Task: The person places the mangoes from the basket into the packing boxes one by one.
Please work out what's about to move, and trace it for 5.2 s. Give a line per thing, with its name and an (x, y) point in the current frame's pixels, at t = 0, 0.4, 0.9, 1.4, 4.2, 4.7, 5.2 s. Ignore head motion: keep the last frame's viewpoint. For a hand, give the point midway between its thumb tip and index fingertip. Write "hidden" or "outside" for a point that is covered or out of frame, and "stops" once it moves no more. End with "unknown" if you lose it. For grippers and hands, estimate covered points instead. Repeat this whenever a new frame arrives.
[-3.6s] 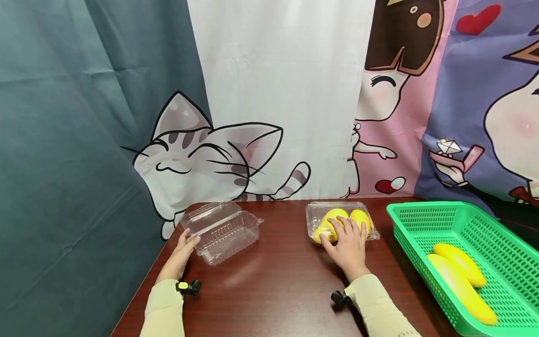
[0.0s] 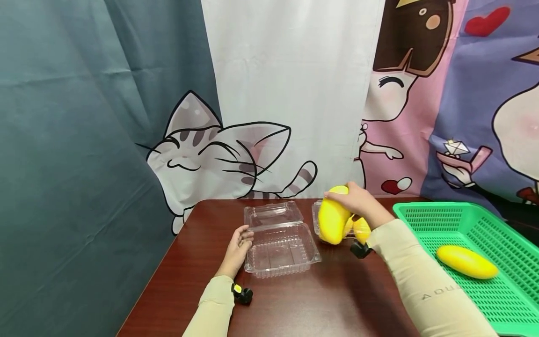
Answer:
large yellow mango: (334, 215) (300, 223) (275, 241) (269, 249) stops
small yellow mango: (467, 262) (467, 262) (467, 262) (467, 262) hidden (360, 221) (313, 232)
right hand: (335, 192) (305, 202) (283, 218) (279, 229) unknown

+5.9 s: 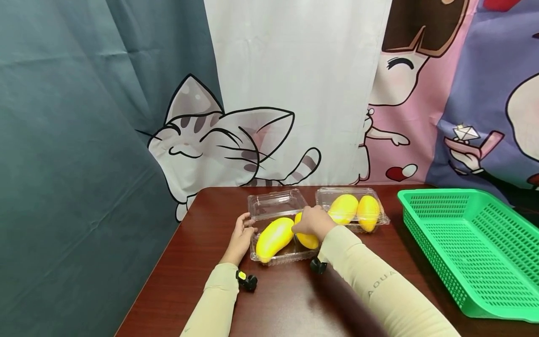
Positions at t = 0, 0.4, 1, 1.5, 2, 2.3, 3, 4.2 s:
large yellow mango: (275, 239) (275, 239) (275, 239) (275, 239) (275, 239) (275, 239) (267, 228) (268, 221)
small yellow mango: (307, 232) (305, 235) (302, 238) (302, 238) (302, 238) (302, 238) (295, 229) (295, 223)
left hand: (250, 221) (247, 218) (245, 206) (242, 193) (242, 199) (243, 211) (242, 213) (244, 224)
right hand: (301, 225) (300, 228) (303, 208) (312, 185) (314, 186) (314, 199) (309, 208) (306, 223)

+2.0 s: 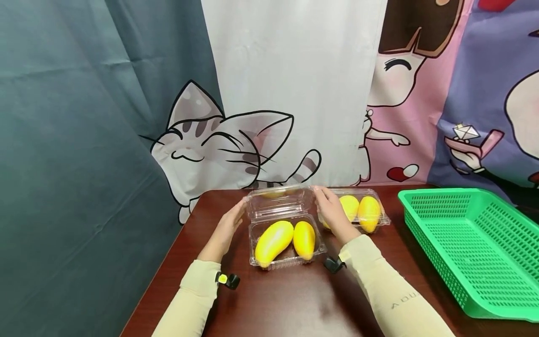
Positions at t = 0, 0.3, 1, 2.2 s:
large yellow mango: (274, 242) (274, 242) (268, 230) (269, 223)
small yellow mango: (304, 240) (304, 240) (296, 230) (296, 224)
left hand: (243, 201) (244, 213) (243, 215) (245, 226)
right hand: (315, 187) (314, 200) (309, 209) (307, 225)

